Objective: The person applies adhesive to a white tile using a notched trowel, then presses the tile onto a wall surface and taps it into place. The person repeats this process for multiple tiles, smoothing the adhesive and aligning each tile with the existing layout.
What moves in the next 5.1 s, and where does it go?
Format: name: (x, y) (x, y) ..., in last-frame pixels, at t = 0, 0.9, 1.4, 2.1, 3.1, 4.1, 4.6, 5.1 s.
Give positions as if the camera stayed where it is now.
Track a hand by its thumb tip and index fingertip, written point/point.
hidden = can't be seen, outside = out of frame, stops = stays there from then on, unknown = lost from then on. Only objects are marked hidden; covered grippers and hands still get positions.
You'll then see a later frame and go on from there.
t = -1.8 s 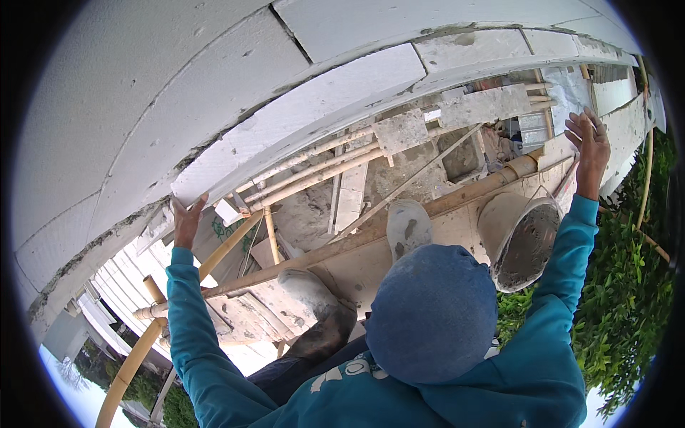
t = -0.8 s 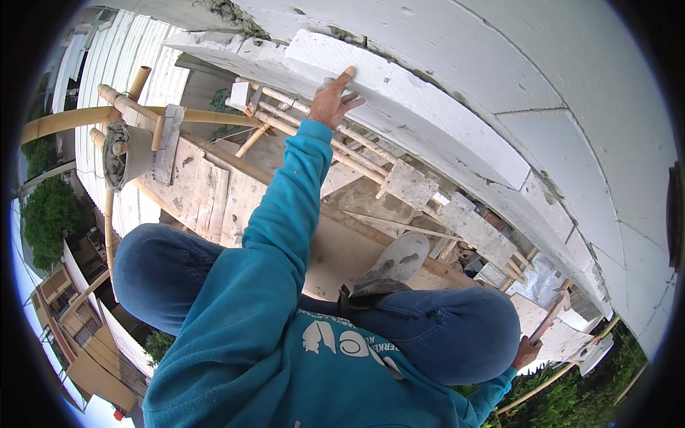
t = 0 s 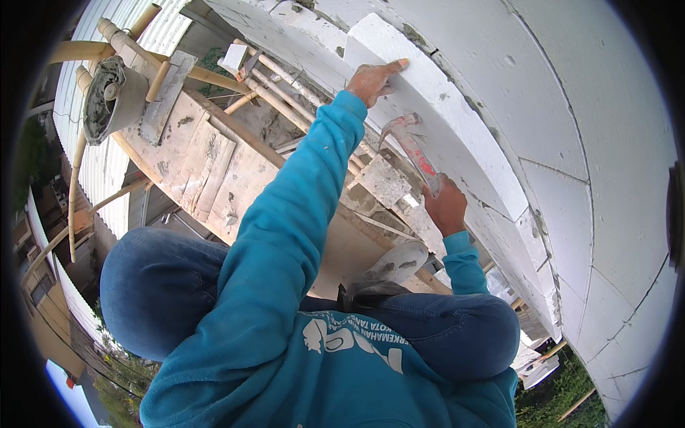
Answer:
long white block: (444, 112) (449, 114) (445, 107) (435, 105) (436, 98) (454, 122) stops
red claw hammer: (414, 152) (429, 162) outside (323, 8) (336, 7) (392, 229) (404, 203) (432, 175)
left hand: (406, 61)/(391, 72) (403, 59)/(401, 70) (432, 80)/(394, 81) (438, 87)/(394, 87) (428, 77)/(392, 80) (415, 73)/(390, 75) (414, 74)/(389, 77) (424, 80)/(390, 79)
right hand: (422, 189)/(439, 178) (434, 192)/(451, 185) (500, 80)/(502, 66) outside outside (405, 250)/(425, 232) (415, 224)/(436, 209) (437, 198)/(460, 195)

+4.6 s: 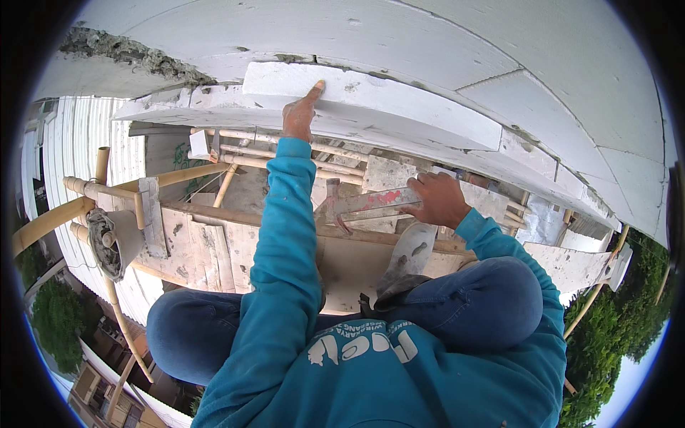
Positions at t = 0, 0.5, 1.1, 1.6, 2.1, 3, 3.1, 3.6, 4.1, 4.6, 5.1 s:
long white block: (375, 102) (370, 101) (353, 100) (336, 99) (339, 97) (339, 100) (332, 96) (332, 96) (335, 94) (346, 97) (347, 99)
red claw hammer: (371, 201) (384, 160) (336, 184) (292, 210) (278, 198) (293, 177) (305, 127) (317, 131) (344, 132) (517, 78) (389, 82)
left hand: (320, 84)/(310, 97) (328, 85)/(309, 100) (216, 93)/(215, 87) (272, 75)/(263, 84) (276, 74)/(267, 80) (278, 72)/(268, 81) (275, 74)/(267, 82) (270, 70)/(264, 73) (274, 73)/(269, 77) (264, 80)/(262, 82) (263, 80)/(260, 81)
right hand: (402, 210)/(415, 186) (409, 175)/(430, 160) (375, 185)/(373, 154) (336, 189)/(315, 177) (317, 182)/(302, 169) (329, 163)/(318, 147) (340, 140)/(330, 125) (353, 135)/(341, 115) (378, 141)/(382, 115) (421, 132)/(416, 102) (398, 135)/(404, 139)

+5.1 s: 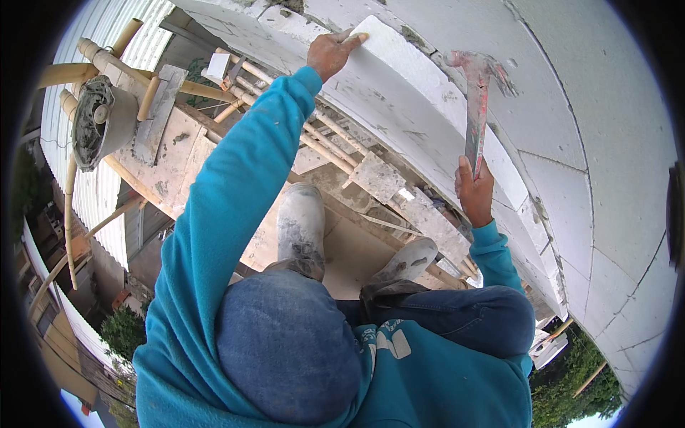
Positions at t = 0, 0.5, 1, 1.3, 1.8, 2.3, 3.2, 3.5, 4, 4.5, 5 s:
long white block: (439, 105) (454, 112) (456, 121) (459, 124) (462, 124) (458, 119) (453, 117) (455, 113) (452, 115) (456, 118) (472, 139)
red claw hammer: (476, 112) (428, 107) (411, 183) (410, 184) (418, 189) (384, 185) (442, 121) (459, 119) (384, 186) (421, 144) (489, 253)
left hand: (366, 38)/(353, 36) (355, 32)/(342, 29) (365, 48)/(348, 42) (369, 50)/(354, 43) (372, 52)/(338, 28) (372, 53)/(336, 29) (374, 51)/(345, 28) (372, 53)/(354, 33) (371, 52)/(351, 33) (373, 51)/(353, 33) (357, 43)/(325, 27)
right hand: (460, 160)/(460, 165) (434, 155)/(439, 156) (444, 201)/(451, 184) (425, 210)/(444, 196) (433, 211)/(452, 198) (411, 204)/(429, 188) (446, 175)/(429, 188) (454, 154)/(437, 181) (419, 200)/(438, 178) (436, 169)/(456, 165) (484, 281)/(490, 293)

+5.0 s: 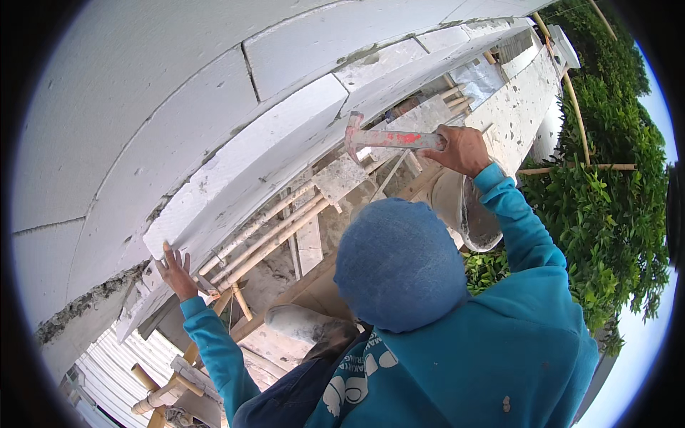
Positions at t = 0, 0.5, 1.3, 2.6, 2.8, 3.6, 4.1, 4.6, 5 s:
long white block: (246, 158) (252, 158) (204, 192) stops
red claw hammer: (392, 139) (508, 135) hidden hidden hidden hidden hidden hidden hidden
notched rectangular trowel: (195, 380) (195, 380) (195, 380) (249, 404) (245, 412) (274, 396) (263, 375) (244, 350) (235, 328)
pointed trowel with wooden handle: (189, 423) (189, 423) (189, 423) (189, 423) (189, 423) (170, 425) (205, 339) (183, 302) (180, 259)
left hand: (166, 247)/(158, 255) (163, 248)/(151, 262) (161, 327)/(168, 321) (255, 415)/(247, 408) (255, 418)/(243, 415) (289, 409)/(276, 399) (279, 393)/(266, 383) (268, 370)/(255, 361) (255, 348)/(241, 339)
right hand: (422, 155)/(445, 144) (507, 148)/(517, 160) (466, 81)/(461, 75) (162, 308)/(155, 319) (158, 365)/(149, 368) (184, 399)/(174, 392) (236, 317)/(225, 300) (215, 276)/(206, 265) (219, 225)/(200, 221)

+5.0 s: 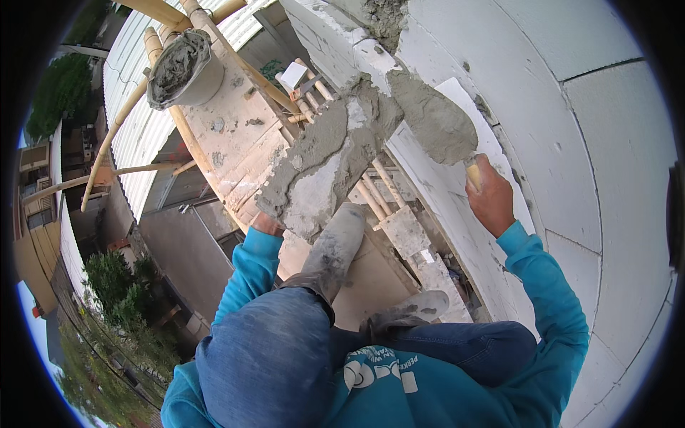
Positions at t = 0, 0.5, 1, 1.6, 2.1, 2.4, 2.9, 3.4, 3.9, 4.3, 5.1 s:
notched rectangular trowel: (330, 158) (369, 159) (355, 151) (356, 148) (344, 143) (346, 142) (356, 142) (354, 140) (352, 137) (346, 138) (354, 147)
pointed trowel with wooden handle: (437, 123) (388, 197) (476, 184) (476, 135) (506, 195) (475, 124) (501, 171) (512, 239) (443, 126) (496, 188) (522, 215)
left hand: (308, 183)/(313, 162) (348, 183)/(352, 160) (333, 161)/(338, 149) (335, 156)/(341, 144) (325, 157)/(331, 146) (325, 156)/(332, 144) (334, 152)/(340, 142) unknown
right hand: (470, 183)/(475, 163) (403, 241)/(411, 221) (467, 246)/(479, 228) (502, 195)/(505, 183) (518, 255)/(530, 237) (499, 191)/(503, 161) (501, 229)/(503, 207) (506, 291)/(514, 272) (449, 187)/(461, 169) (500, 243)/(501, 230) (543, 257)/(539, 252)

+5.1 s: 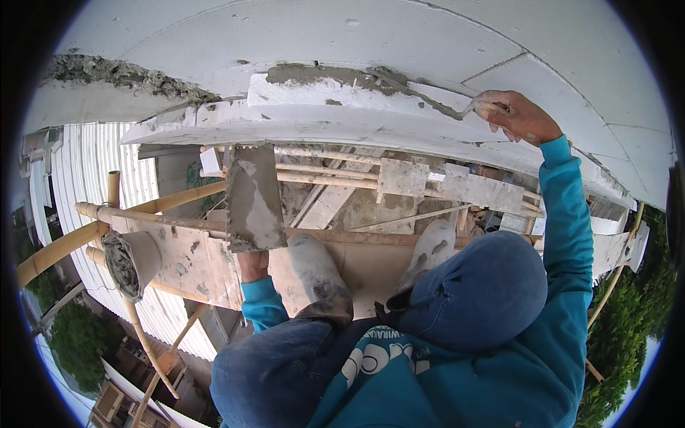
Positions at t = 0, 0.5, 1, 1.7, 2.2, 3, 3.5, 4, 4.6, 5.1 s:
notched rectangular trowel: (255, 199) (260, 194) (262, 194) (266, 188) (269, 183) (251, 182) (233, 180) (320, 197) (282, 192) (275, 193)
pointed trowel with wooden handle: (426, 98) (431, 96) (450, 117) (439, 118) (365, 134) (332, 132) (372, 176) (416, 137) (497, 112) (521, 123)
left hand: (246, 220)/(247, 205) (247, 219)/(248, 205) (259, 219)/(254, 204) unknown
right hand: (484, 112)/(480, 109) (485, 115)/(484, 104) (499, 165)/(493, 143) (482, 165)/(482, 142) (426, 189)/(426, 163) (399, 175)/(393, 147) (406, 205)/(402, 186) (459, 167)/(462, 153) (527, 158)/(528, 143) (541, 157)/(541, 145)

